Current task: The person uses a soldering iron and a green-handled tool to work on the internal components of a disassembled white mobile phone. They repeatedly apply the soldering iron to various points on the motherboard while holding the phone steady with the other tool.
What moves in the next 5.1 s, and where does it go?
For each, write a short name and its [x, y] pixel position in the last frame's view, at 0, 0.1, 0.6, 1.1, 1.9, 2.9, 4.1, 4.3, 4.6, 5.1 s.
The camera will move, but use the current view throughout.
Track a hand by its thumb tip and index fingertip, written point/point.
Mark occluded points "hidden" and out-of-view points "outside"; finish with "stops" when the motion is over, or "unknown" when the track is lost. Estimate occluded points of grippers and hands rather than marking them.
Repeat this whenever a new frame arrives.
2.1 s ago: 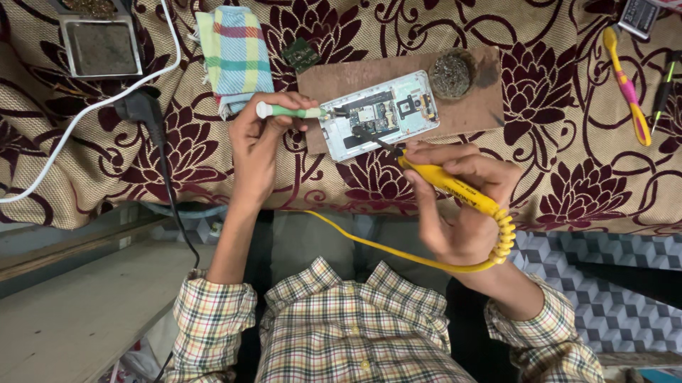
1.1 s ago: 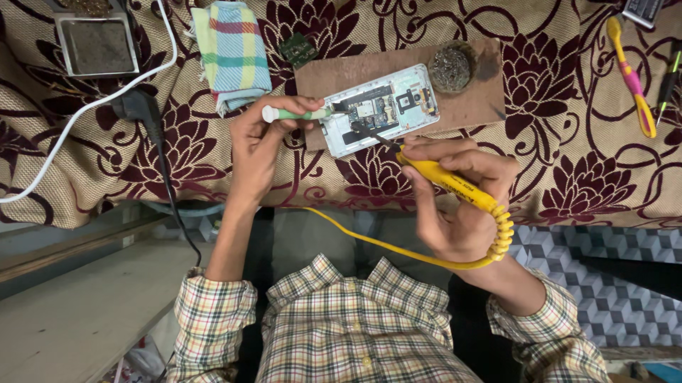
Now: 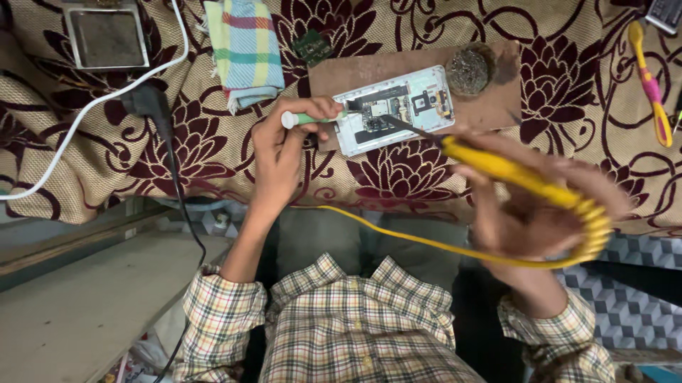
yellow soldering iron: [499, 168] [553, 153] [590, 98] [598, 100] [580, 96] [584, 106] [477, 167] [479, 161] [495, 143] [486, 153]
left hand: [308, 117]/[320, 114] [307, 118]/[319, 115] [306, 114]/[316, 113] [303, 111]/[314, 112] [304, 109]/[315, 108] [305, 109]/[314, 108] [298, 110]/[311, 108] stops
right hand: [480, 154]/[536, 149] [531, 138]/[594, 129] [555, 100]/[590, 92] [560, 99]/[594, 94] [545, 92]/[583, 87] [546, 88]/[585, 90] [444, 161]/[474, 149] [447, 156]/[474, 140] [462, 140]/[502, 119] [455, 150]/[498, 146]

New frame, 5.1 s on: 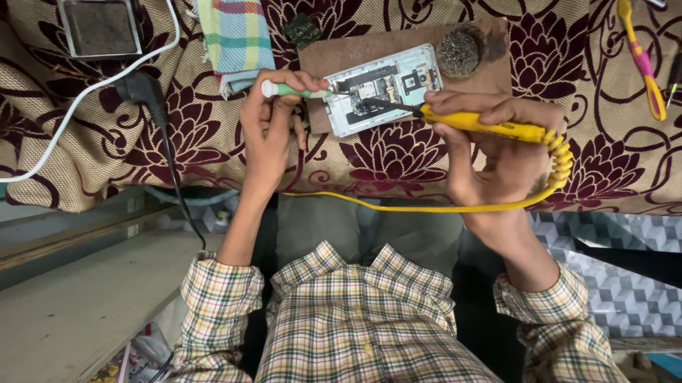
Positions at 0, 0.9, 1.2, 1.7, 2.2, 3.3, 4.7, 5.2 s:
yellow soldering iron: [477, 123] [482, 119] [484, 118] [482, 119] [481, 120] [476, 122] [581, 92] [586, 55]
green-handled screwdriver: [294, 91] [312, 107] [320, 105] [323, 110] [299, 88] [295, 84] stops
left hand: [290, 87]/[302, 87] [309, 109]/[324, 101] [313, 105]/[331, 96] [327, 103]/[337, 99] [299, 86]/[312, 86] [292, 81]/[303, 79] stops
right hand: [447, 123]/[489, 114] [451, 120]/[496, 110] [454, 118]/[497, 109] [453, 120]/[496, 109] [452, 118]/[495, 107] [444, 121]/[491, 113] [537, 87]/[592, 80] [550, 72]/[603, 56]

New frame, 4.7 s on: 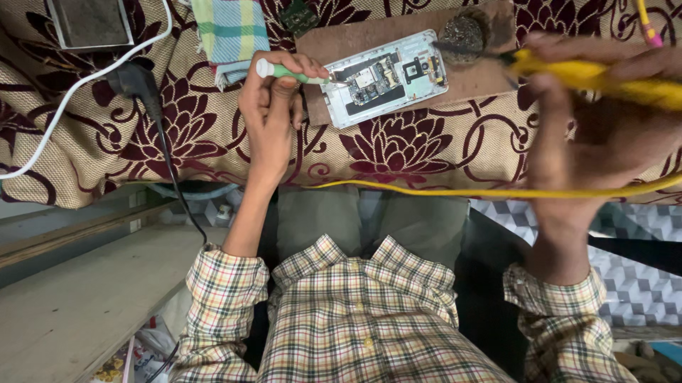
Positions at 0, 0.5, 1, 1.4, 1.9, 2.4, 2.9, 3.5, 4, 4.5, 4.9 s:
yellow soldering iron: [584, 74] [590, 37] [584, 39] [587, 40] [581, 41] [571, 39] [594, 71] [494, 105] [475, 118] [482, 111] [482, 109]
right hand: [538, 71]/[596, 61] [552, 57]/[608, 37] [545, 51]/[598, 40] [549, 50]/[603, 43] [544, 49]/[596, 44] [537, 65]/[582, 44] [558, 65]/[609, 71] [462, 104]/[514, 97] [445, 119]/[489, 108] [451, 110]/[497, 98] [450, 110]/[494, 90]

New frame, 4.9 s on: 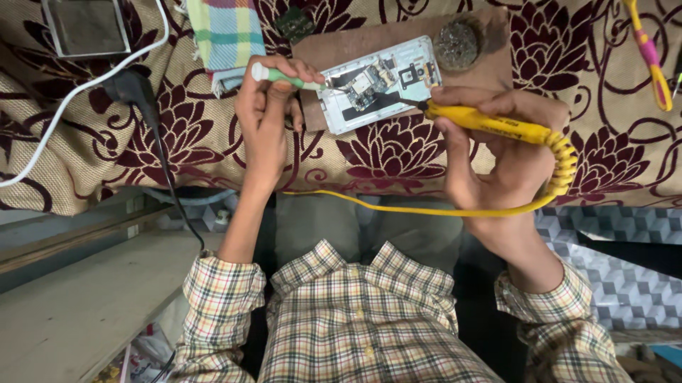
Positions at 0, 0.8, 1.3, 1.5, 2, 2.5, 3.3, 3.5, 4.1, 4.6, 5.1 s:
yellow soldering iron: [480, 121] [472, 130] [470, 131] [470, 130] [472, 127] [480, 125] [484, 117] [483, 118] [483, 115] [487, 113] [539, 103]
right hand: [448, 121]/[491, 103] [435, 131]/[476, 120] [436, 130]/[479, 121] [436, 130]/[480, 121] [436, 127]/[481, 118] [441, 121]/[486, 110] [446, 116]/[495, 105] [445, 117]/[491, 107] [449, 114]/[493, 110] [451, 115]/[497, 102] [498, 90]/[560, 76]

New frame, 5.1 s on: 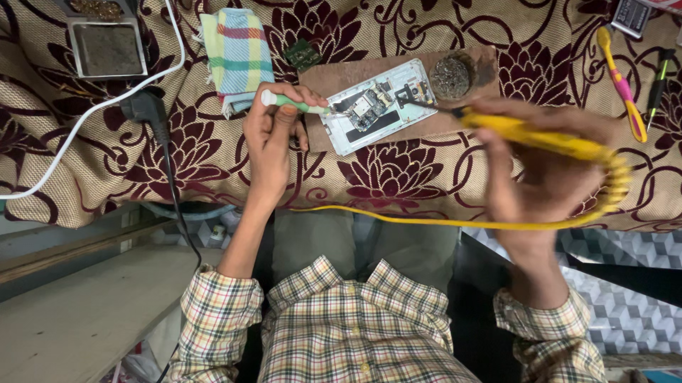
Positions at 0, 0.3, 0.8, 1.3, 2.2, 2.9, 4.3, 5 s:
yellow soldering iron: [522, 132] [586, 92] [559, 91] [504, 119] [529, 108] stops
phone motherboard: [368, 107] [368, 107] [368, 107] [369, 115] [373, 120] stops
right hand: [486, 120]/[539, 110] [551, 83]/[601, 92] [526, 84]/[575, 92] [472, 113]/[519, 112] [499, 113]/[544, 106] [499, 112]/[548, 108] [498, 115]/[543, 112] [497, 106]/[545, 106]

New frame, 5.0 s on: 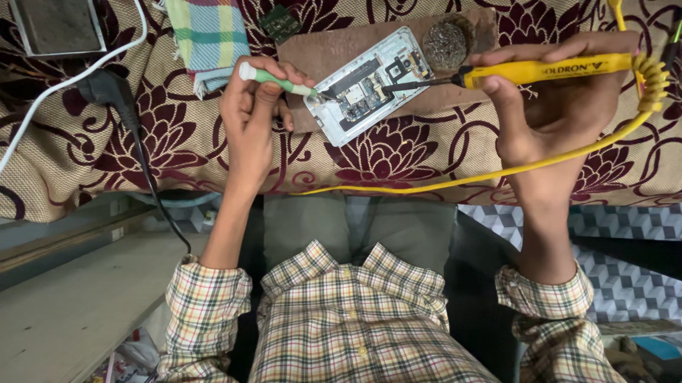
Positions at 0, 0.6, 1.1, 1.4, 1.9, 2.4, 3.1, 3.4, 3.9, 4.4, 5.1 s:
right hand: [495, 73]/[550, 71] [491, 80]/[548, 74] [487, 78]/[540, 72] [488, 81]/[541, 76] [487, 84]/[541, 79] [489, 85]/[540, 77] [487, 83]/[538, 80] [488, 84]/[542, 78] [491, 82]/[541, 77] [487, 85]/[538, 78] [481, 82]/[533, 69]

